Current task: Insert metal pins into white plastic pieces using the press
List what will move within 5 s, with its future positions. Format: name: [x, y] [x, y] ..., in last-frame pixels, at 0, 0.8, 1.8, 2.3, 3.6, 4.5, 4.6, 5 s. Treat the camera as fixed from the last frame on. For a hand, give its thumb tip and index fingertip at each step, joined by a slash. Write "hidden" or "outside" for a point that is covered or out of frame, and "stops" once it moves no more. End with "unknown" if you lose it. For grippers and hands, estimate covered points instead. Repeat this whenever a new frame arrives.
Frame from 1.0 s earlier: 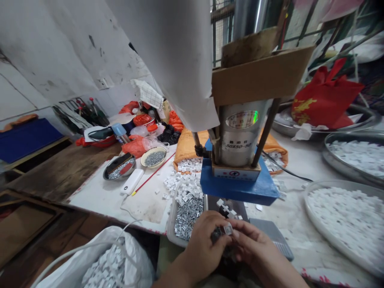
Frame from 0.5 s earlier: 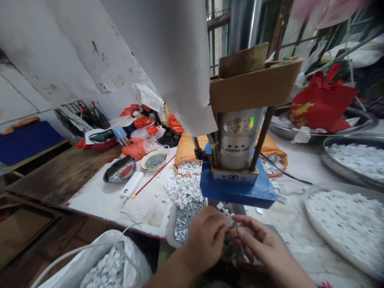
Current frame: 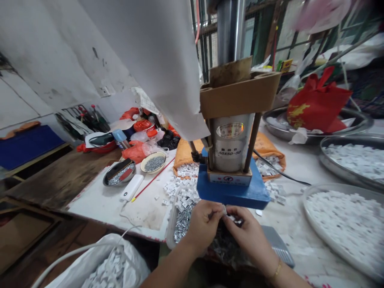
left hand: [220, 211]/[225, 212] [221, 215]/[227, 220] [197, 211]/[202, 211] [196, 227]/[199, 232] [223, 238]/[226, 241] [223, 239]/[228, 243] [222, 239]/[227, 241] [226, 245]/[227, 243]
right hand: [225, 214]/[222, 212] [266, 264]/[261, 250] [222, 205]/[222, 215] [235, 236]/[232, 234] [232, 243]/[231, 236] [233, 235]/[230, 222] [233, 234]/[232, 222] [232, 237]/[230, 223]

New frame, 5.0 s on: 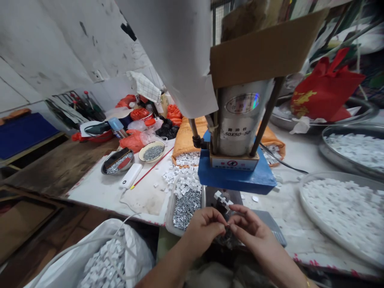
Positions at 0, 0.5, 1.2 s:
left hand: [224, 228]/[226, 227] [231, 228]/[235, 226] [192, 186]/[197, 185]
right hand: [231, 222]/[229, 208] [230, 224]/[229, 210] [230, 221]/[228, 217]

